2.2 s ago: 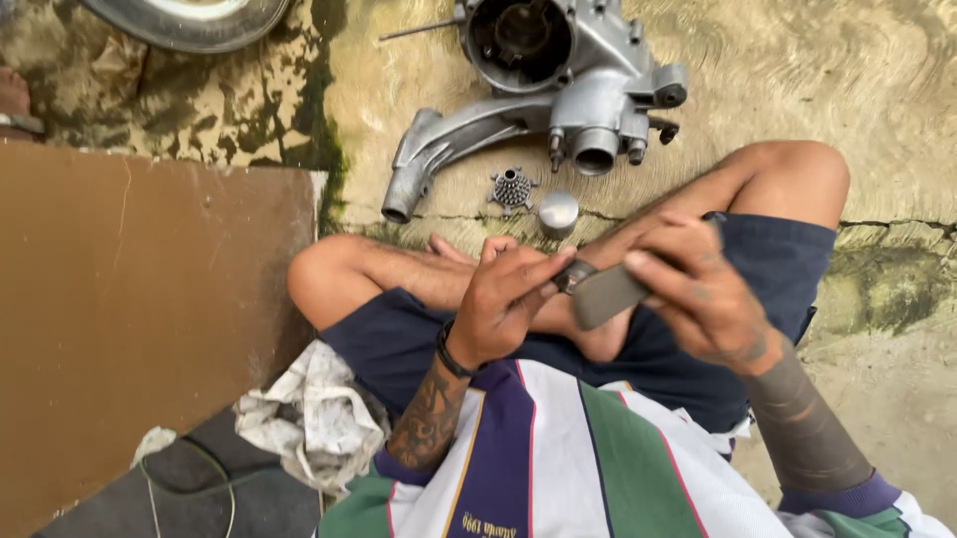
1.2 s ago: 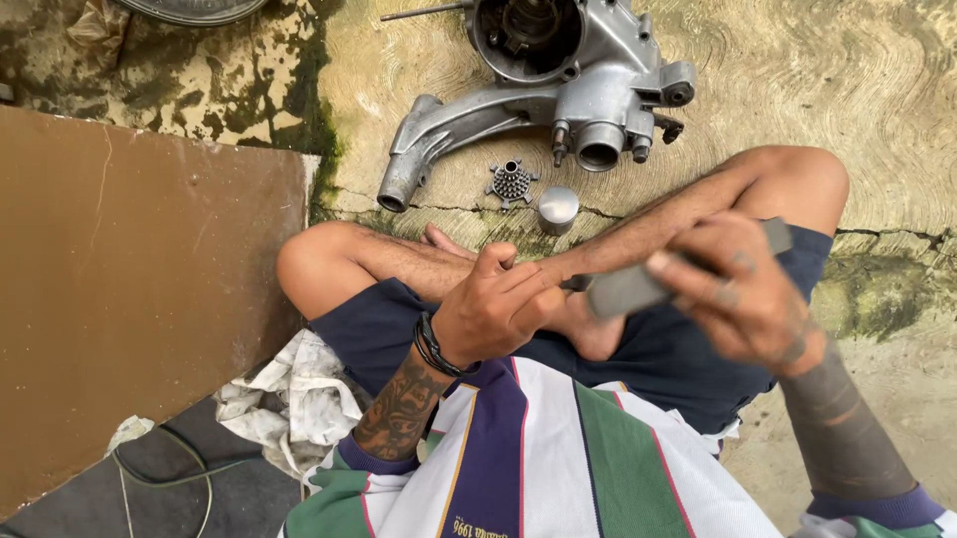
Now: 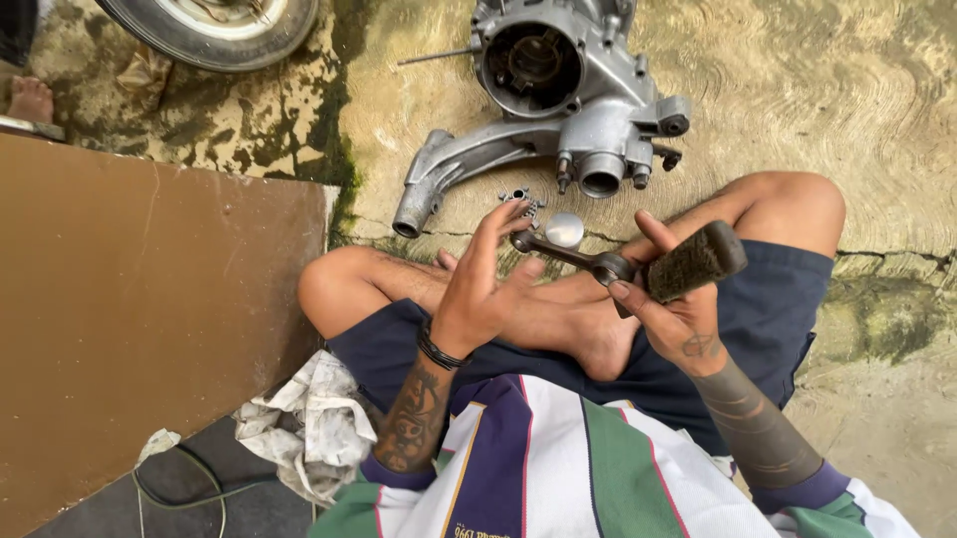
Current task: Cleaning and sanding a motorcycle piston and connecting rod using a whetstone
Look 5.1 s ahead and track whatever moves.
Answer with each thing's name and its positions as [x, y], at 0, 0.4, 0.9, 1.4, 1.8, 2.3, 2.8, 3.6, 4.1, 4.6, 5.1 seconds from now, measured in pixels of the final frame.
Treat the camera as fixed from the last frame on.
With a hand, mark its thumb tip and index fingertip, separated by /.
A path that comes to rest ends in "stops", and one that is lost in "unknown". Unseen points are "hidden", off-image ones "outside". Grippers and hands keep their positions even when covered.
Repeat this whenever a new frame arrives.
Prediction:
dark flat wire brush: [673, 271] [640, 353] [658, 325] [630, 304] [668, 258] [639, 281] [627, 276] [670, 249] [625, 295] [642, 275] [676, 240]
steel connecting rod: [568, 256] [567, 253] [559, 245] [569, 241] [564, 238] [585, 230] [595, 229] [569, 240] [574, 234] [576, 230] [576, 247]
left hand: [543, 264]/[516, 200] [572, 273]/[588, 231] [554, 270]/[577, 227] [548, 273]/[566, 235] [551, 258]/[576, 227] [565, 249]/[588, 211] [563, 242]/[592, 212] [536, 254]/[561, 220] [539, 251]/[563, 219] [535, 245]/[556, 216] [544, 261]/[571, 230]
right hand: [622, 287]/[651, 221] [595, 312]/[619, 270] [626, 350]/[636, 262] [621, 328]/[587, 308] [648, 273]/[631, 246] [626, 310]/[601, 287] [616, 302]/[594, 271] [655, 270]/[632, 241] [611, 320]/[583, 301] [630, 298]/[599, 266] [659, 256]/[639, 222]

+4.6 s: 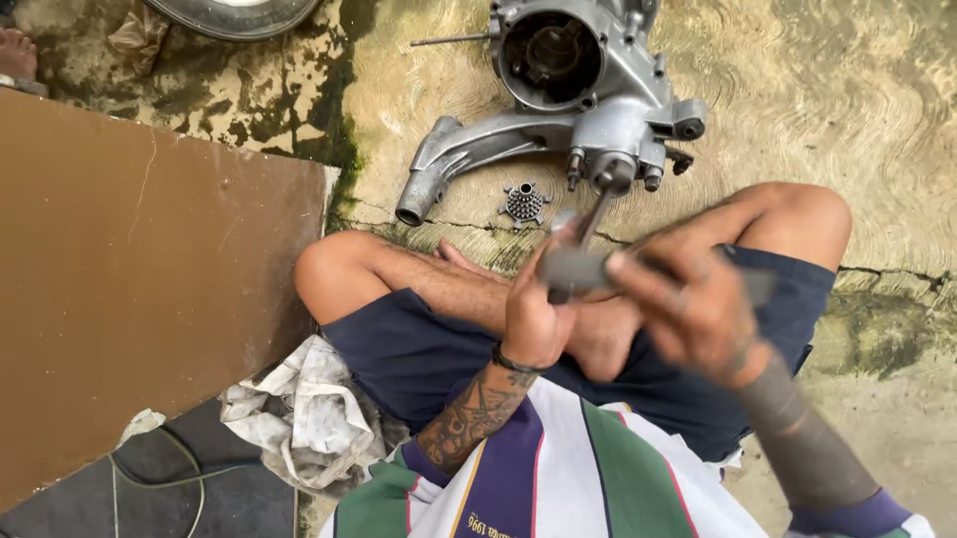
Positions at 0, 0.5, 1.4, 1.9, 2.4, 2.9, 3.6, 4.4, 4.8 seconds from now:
dark flat wire brush: [655, 278] [691, 245] [696, 238] [701, 244] [701, 249] [648, 254] [610, 286] [601, 257] [595, 274]
steel connecting rod: [589, 229] [587, 246] [586, 247] [597, 253] [571, 229] [581, 245] [578, 234] [580, 223] [565, 216]
left hand: [547, 241]/[569, 212] [554, 257]/[583, 228] [552, 264]/[581, 237] [562, 267]/[595, 234] [536, 248]/[566, 202] [548, 260]/[572, 229] [529, 244]/[554, 219] [537, 241]/[559, 219] [523, 241]/[545, 230]
right hand: [640, 301]/[612, 267] [671, 260]/[655, 225] [673, 246]/[658, 217] [688, 256]/[687, 225] [687, 257]/[689, 218] [638, 265]/[636, 229] [600, 302]/[593, 262] [589, 278]/[585, 234] [586, 292]/[580, 251]

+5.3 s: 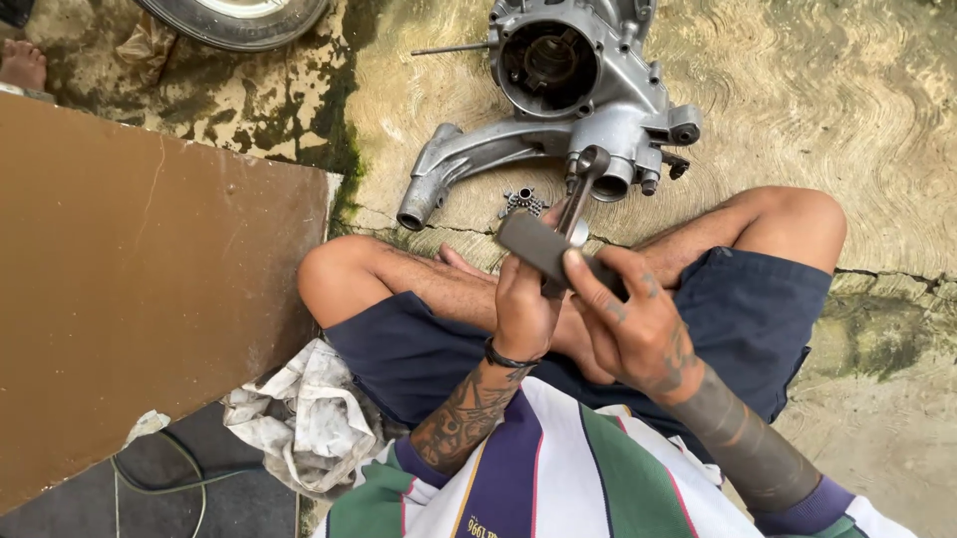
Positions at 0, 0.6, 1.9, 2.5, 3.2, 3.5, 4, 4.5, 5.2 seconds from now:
dark flat wire brush: [583, 272] [595, 283] [584, 300] [585, 271] [599, 242] [591, 248] [633, 198] [660, 277] [626, 228]
steel connecting rod: [570, 220] [569, 227] [539, 220] [556, 247] [556, 251] [547, 242] [571, 250] [563, 258] [568, 266]
left hand: [534, 235]/[557, 202] [524, 247]/[549, 227] [506, 248]/[520, 215] [531, 269]/[545, 239] [529, 263]/[542, 230] [520, 254]/[532, 222] [544, 262]/[561, 234] [534, 268]/[555, 231] [545, 275]/[564, 229]
right hand: [582, 299]/[570, 263] [596, 302]/[581, 260] [579, 324]/[564, 284] [590, 295]/[574, 255] [597, 269]/[586, 225] [597, 270]/[581, 226] [629, 220]/[619, 177] [648, 294]/[645, 257] [613, 248]/[603, 208]

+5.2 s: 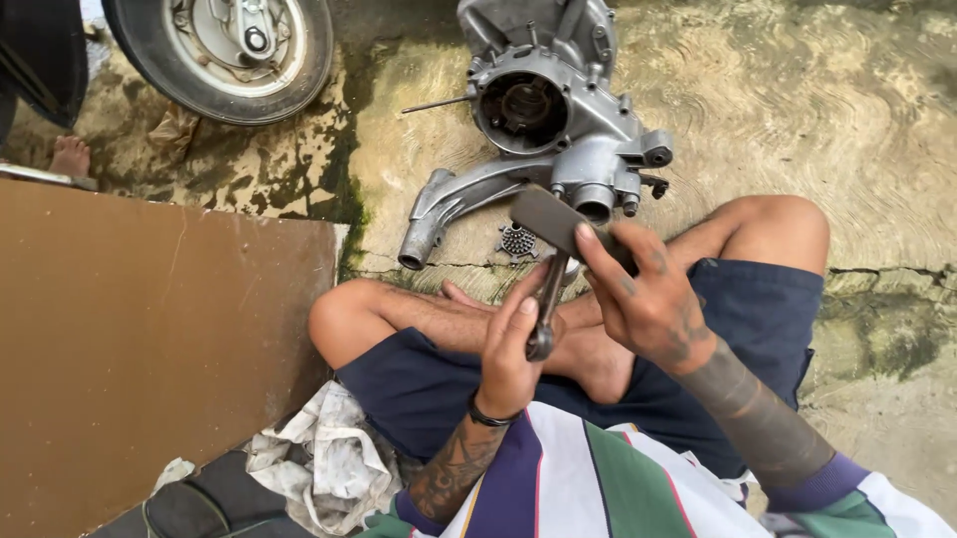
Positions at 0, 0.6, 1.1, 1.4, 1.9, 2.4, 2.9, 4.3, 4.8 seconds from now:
dark flat wire brush: [601, 250] [580, 250] [587, 257] [592, 252] [575, 250] [575, 271] [617, 236] [619, 252] [605, 263]
steel connecting rod: [552, 290] [530, 295] [512, 288] [472, 280] [494, 276] [517, 269] [496, 264] [507, 288] [507, 282]
left hand: [531, 300]/[545, 256] [507, 311]/[526, 267] [514, 314]/[506, 290] [448, 298]/[474, 255] [474, 292]/[494, 249] [493, 284]/[515, 246] [479, 285]/[493, 240] [499, 318]/[523, 277] [483, 308]/[505, 289]
right hand: [593, 269]/[577, 233] [578, 275]/[563, 235] [582, 278]/[574, 237] [591, 267]/[575, 241] [578, 272]/[559, 248] [573, 291]/[555, 257] [613, 253]/[599, 223] [611, 270]/[609, 236] [593, 281]/[595, 238]

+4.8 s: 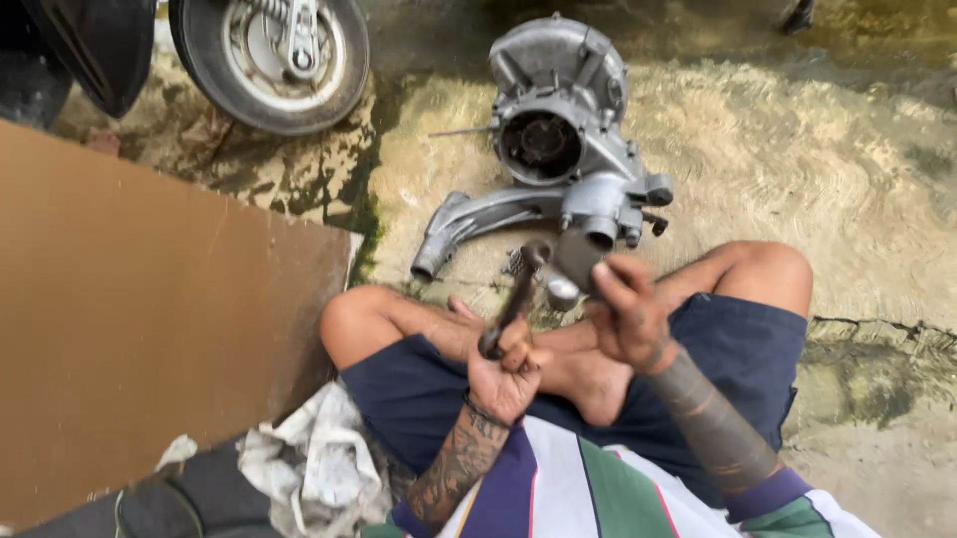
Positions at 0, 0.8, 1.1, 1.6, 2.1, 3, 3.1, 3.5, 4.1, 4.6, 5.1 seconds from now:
dark flat wire brush: [606, 287] [601, 302] [611, 295] [618, 270] [593, 269] [582, 305] [578, 294] [580, 289] [578, 287] [584, 281] [592, 264]
steel connecting rod: [514, 300] [517, 307] [504, 310] [502, 323] [532, 330] [522, 304] [528, 311] [532, 304] [520, 301] [523, 297] [541, 298]
left hand: [490, 323]/[512, 306] [501, 327]/[507, 312] [498, 331]/[508, 305] [488, 344]/[521, 314] [512, 334]/[547, 369] [516, 316]/[524, 279] [526, 321]/[533, 285] [527, 318]/[535, 282] [518, 313]/[524, 274] [520, 305]/[530, 263] [520, 316]/[526, 276]
right hand: [593, 304]/[597, 264] [591, 317]/[596, 281] [605, 310]/[608, 271] [623, 294]/[635, 245] [556, 293]/[581, 220] [571, 320]/[565, 280] [568, 310]/[562, 272] [569, 303]/[565, 263] [573, 310]/[565, 269] [576, 298]/[570, 253] [583, 284]/[582, 235]

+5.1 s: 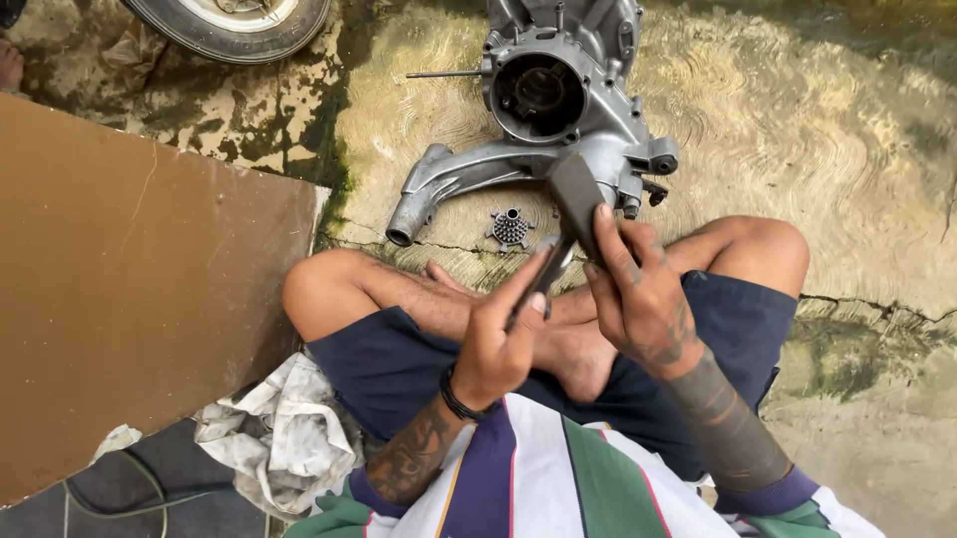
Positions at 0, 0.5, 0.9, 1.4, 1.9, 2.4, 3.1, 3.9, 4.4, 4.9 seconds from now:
dark flat wire brush: [604, 242] [601, 246] [593, 259] [593, 231] [675, 248] [711, 215] [701, 235] [675, 247] [646, 273] [672, 256]
steel connecting rod: [544, 278] [547, 276] [524, 266] [533, 263] [536, 290] [527, 292] [547, 283] [540, 297] [518, 298] [524, 295]
left hand: [519, 298]/[528, 252] [536, 299]/[547, 256] [524, 284]/[533, 235] [528, 279]/[534, 234] [523, 312]/[536, 266] [514, 315]/[521, 275] [531, 302]/[546, 270] [526, 315]/[541, 280] [505, 312]/[520, 278] [509, 311]/[524, 277]
right hand: [591, 263]/[597, 209] [590, 267]/[593, 216] [581, 279]/[588, 230] [582, 243]/[581, 197] [672, 263]/[679, 201] [683, 228]/[695, 178] [663, 250]/[669, 200] [651, 261]/[652, 222] [610, 286]/[615, 245] [639, 268]/[647, 222]

